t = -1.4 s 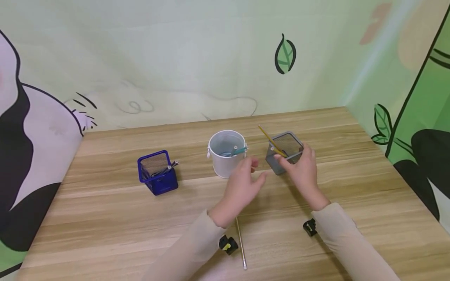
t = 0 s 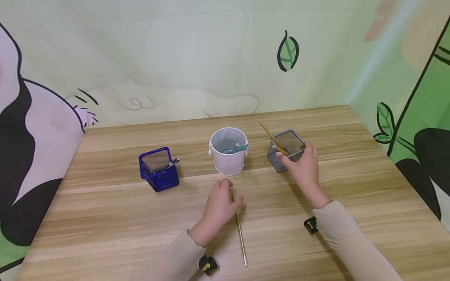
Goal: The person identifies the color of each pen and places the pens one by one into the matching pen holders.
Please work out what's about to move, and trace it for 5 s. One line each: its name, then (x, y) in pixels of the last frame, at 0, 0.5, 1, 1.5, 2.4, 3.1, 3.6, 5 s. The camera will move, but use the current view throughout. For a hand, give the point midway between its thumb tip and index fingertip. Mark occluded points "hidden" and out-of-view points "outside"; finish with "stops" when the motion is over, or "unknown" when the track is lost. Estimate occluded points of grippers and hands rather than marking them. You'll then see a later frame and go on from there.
yellow pencil with eraser: (239, 226) (239, 226) (238, 227) (235, 227) (231, 228) (234, 225) (236, 219) (245, 203)
left hand: (234, 188) (234, 195) (233, 200) (232, 203) (233, 205) (235, 202) (237, 197) (238, 185)

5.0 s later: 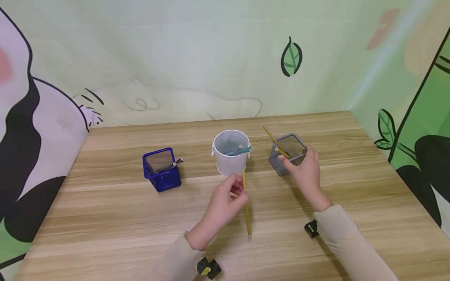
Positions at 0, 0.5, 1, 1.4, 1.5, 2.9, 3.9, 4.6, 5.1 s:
yellow pencil with eraser: (247, 205) (249, 198) (248, 188) (248, 181) (248, 180) (244, 143) (268, 140) (275, 147) (274, 148)
left hand: (240, 187) (239, 184) (237, 179) (236, 174) (235, 173) (231, 145) (258, 143) (263, 145) (264, 146)

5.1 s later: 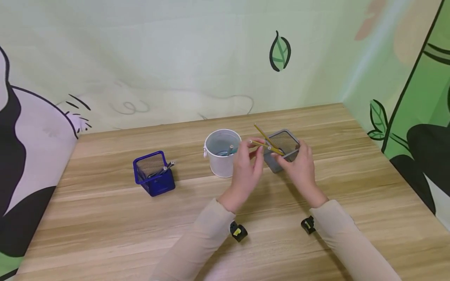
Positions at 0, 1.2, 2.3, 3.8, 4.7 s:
yellow pencil with eraser: (266, 146) (271, 147) (272, 147) (275, 150) (276, 150)
left hand: (256, 145) (261, 144) (262, 143) (264, 147) (258, 153)

